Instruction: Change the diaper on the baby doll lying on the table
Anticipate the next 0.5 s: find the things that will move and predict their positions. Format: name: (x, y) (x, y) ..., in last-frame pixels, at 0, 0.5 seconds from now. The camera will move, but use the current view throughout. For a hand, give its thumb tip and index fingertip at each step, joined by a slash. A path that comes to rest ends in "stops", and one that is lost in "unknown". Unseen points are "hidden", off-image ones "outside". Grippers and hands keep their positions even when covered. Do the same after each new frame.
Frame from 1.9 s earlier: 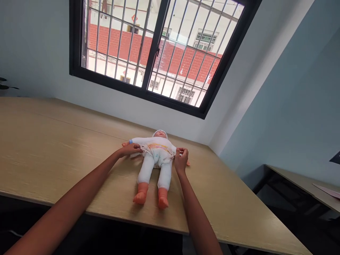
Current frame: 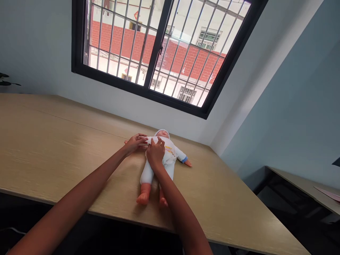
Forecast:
left hand: (149, 141)/(148, 139) (155, 153)/(156, 147)
right hand: (151, 144)/(151, 140) (162, 145)/(160, 142)

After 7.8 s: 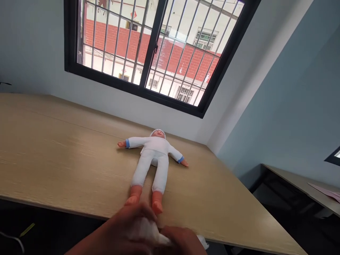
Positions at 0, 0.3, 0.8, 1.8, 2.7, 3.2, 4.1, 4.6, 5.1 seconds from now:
baby doll in white outfit: (155, 152) (155, 152) (156, 151) (157, 144) (161, 143) (157, 152) stops
white diaper with orange band: (151, 235) (148, 226) (150, 217) hidden (156, 175) (155, 179) (152, 186) stops
left hand: (148, 251)/(153, 226) (125, 179)/(127, 175) (144, 186)/(150, 192) (161, 128)/(171, 134) (168, 119)/(178, 128) (151, 172)/(164, 181) (135, 191)/(141, 205) (143, 179)/(148, 173) (133, 176)/(138, 177)
right hand: (150, 252)/(150, 250) (158, 232)/(153, 226) (157, 233)/(148, 223) unknown

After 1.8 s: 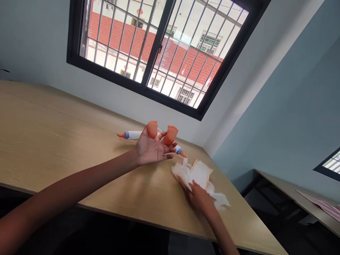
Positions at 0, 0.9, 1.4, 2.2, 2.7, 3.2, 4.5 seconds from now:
baby doll in white outfit: (156, 142) (159, 141) (155, 149) stops
white diaper with orange band: hidden (152, 172) (151, 175) (147, 182) (147, 182) (147, 182) (156, 149)
left hand: (160, 126)/(170, 133) (168, 119)/(177, 127) (148, 168)/(160, 178) (131, 185)/(136, 198) (139, 175)/(145, 169) (129, 172)/(135, 173) (149, 140)/(147, 146)

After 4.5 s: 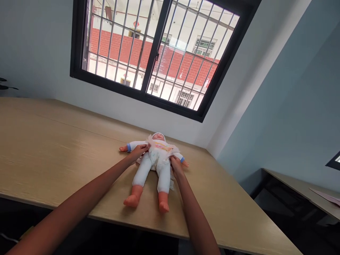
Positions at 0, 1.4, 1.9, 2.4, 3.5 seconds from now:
left hand: (152, 145)/(150, 152) (139, 143)/(137, 142) (178, 183)/(176, 183) (177, 171)/(178, 173) (176, 173)/(178, 163)
right hand: (170, 152)/(167, 156) (179, 154)/(180, 161) (172, 177)/(176, 176) (173, 172)/(178, 174) (181, 159)/(184, 159)

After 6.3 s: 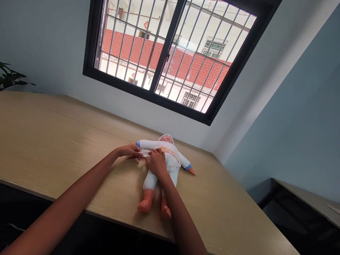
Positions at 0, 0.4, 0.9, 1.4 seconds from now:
left hand: (144, 157)/(140, 160) (141, 157)/(137, 160) (150, 151)/(146, 153) (154, 146)/(153, 149)
right hand: (147, 158)/(148, 156) (148, 158)/(152, 154) (146, 157)/(152, 152) (158, 150)/(157, 145)

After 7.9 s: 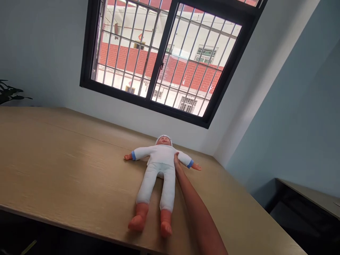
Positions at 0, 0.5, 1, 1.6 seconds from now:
white diaper with orange band: hidden outside outside (183, 250)

